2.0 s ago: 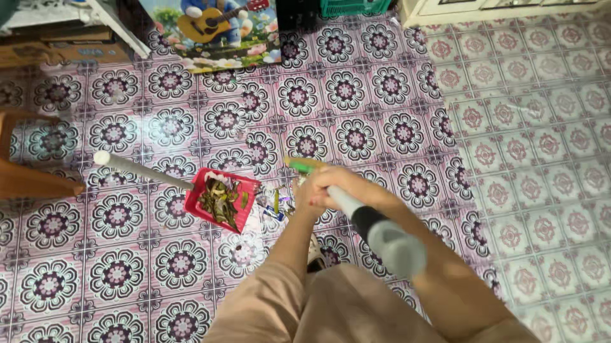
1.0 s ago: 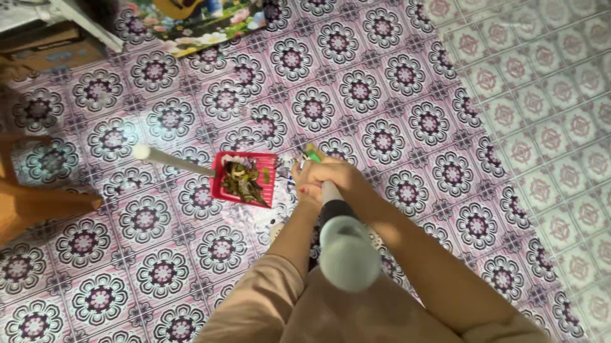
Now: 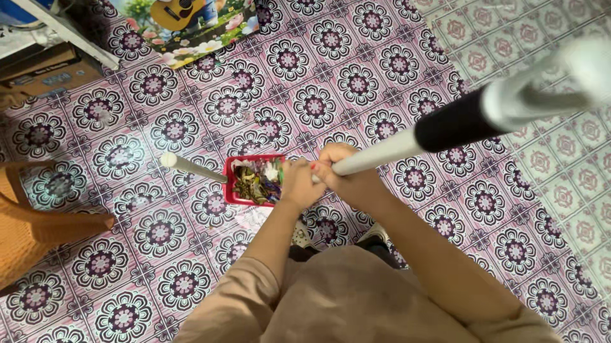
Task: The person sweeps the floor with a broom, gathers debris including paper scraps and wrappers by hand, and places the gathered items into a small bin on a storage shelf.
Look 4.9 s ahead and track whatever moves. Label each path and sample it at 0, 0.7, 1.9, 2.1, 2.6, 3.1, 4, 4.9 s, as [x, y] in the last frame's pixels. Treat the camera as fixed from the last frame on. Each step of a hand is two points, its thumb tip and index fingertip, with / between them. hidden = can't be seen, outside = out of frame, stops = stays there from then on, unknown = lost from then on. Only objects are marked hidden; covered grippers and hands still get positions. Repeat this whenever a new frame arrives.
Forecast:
green-headed broom with white handle: [355, 163] [357, 152] [378, 153] [388, 140] [346, 130] [293, 95] [204, 168] [198, 258]
red long-handled dustpan: [253, 180] [253, 180] [253, 180] [253, 180] [253, 180] [251, 182] [236, 174] [174, 221]
pile of wrappers and paper scraps: [269, 182] [252, 184] [256, 170] [248, 176] [248, 176] [229, 170] [142, 173] [37, 272]
left hand: [324, 181]/[316, 175] [328, 170]/[323, 157] [337, 172]/[334, 168] [349, 163]/[344, 156] [334, 153]/[327, 142] [198, 150]/[179, 132] [139, 185]/[133, 172] [41, 271]/[30, 260]
right hand: [316, 167]/[326, 173] [324, 155]/[326, 161] [342, 154]/[349, 159] [357, 139]/[361, 149] [319, 136]/[322, 142] [276, 112]/[276, 115] [185, 173]/[201, 171] [170, 244]/[187, 241]

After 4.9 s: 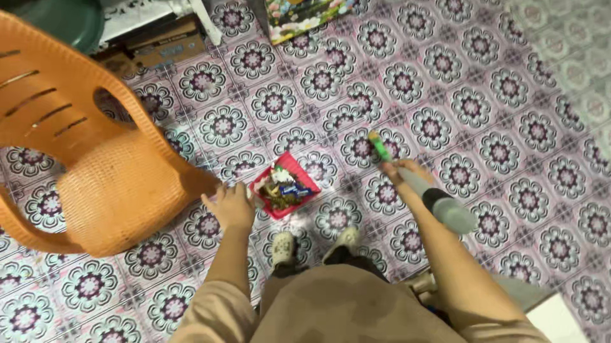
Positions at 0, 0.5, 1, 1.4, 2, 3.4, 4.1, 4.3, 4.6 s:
green-headed broom with white handle: [412, 181] [370, 196] [367, 222] [370, 228] [361, 227] outside outside outside outside
pile of wrappers and paper scraps: [288, 184] [286, 194] [283, 196] stops
left hand: [252, 197]/[241, 188] [231, 200]/[227, 189] [288, 217]/[291, 184] [343, 230]/[344, 204] [340, 218]/[336, 216] [412, 5]/[406, 7] outside outside outside
right hand: [384, 169]/[393, 170] [346, 178]/[354, 180] [342, 202]/[348, 201] [337, 220]/[341, 226] [326, 224]/[332, 222] outside outside outside outside

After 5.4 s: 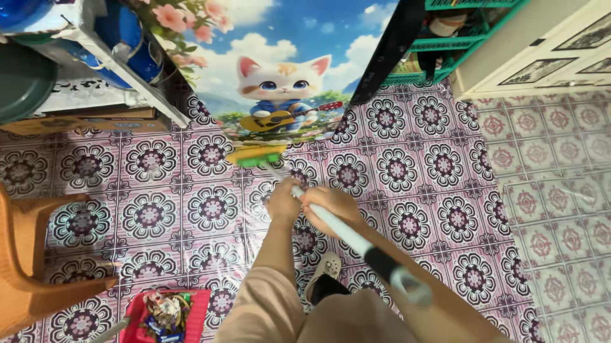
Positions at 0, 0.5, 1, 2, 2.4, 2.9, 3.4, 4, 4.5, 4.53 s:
green-headed broom with white handle: [323, 214] [315, 229] [294, 301] outside outside outside outside outside outside outside
left hand: [304, 194]/[299, 181] [299, 219]/[295, 210] [288, 272]/[286, 263] outside outside outside outside outside outside outside
right hand: [304, 210]/[305, 203] [275, 241]/[279, 235] [252, 324]/[259, 321] outside outside outside outside outside outside outside

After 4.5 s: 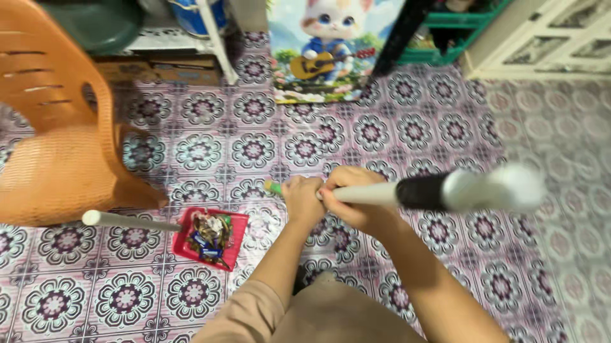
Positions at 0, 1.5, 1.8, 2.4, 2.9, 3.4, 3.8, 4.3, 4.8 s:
green-headed broom with white handle: [346, 194] outside [179, 23] [208, 39] [226, 43] [249, 54] [254, 76] [272, 134] [257, 147]
left hand: [326, 192]/[322, 192] [175, 23]/[174, 29] [171, 53]/[165, 48] [198, 63]/[197, 62] [231, 80]/[228, 86] [258, 92]/[259, 100] [259, 99]/[263, 108] [271, 164]/[278, 173] [256, 162]/[262, 167]
right hand: [323, 194]/[333, 194] outside outside [167, 13]/[172, 7] [194, 29]/[203, 22] [237, 51]/[246, 41] [239, 49]/[247, 41] [284, 145]/[282, 134] [256, 133]/[257, 123]

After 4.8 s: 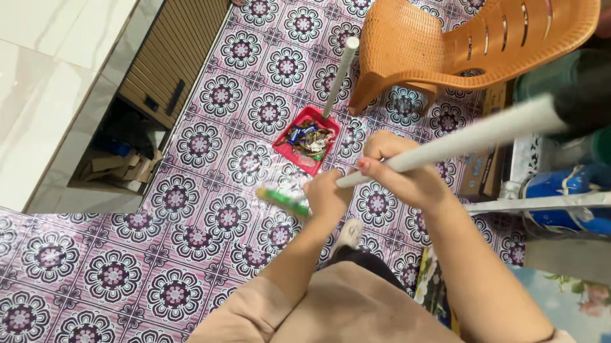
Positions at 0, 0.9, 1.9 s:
green-headed broom with white handle: [357, 178] [362, 72] [95, 67]
left hand: [348, 180]/[341, 185] [347, 117]/[342, 120] [134, 121]/[101, 112]
right hand: [361, 167]/[374, 174] [362, 80]/[359, 70] [109, 98]/[109, 88]

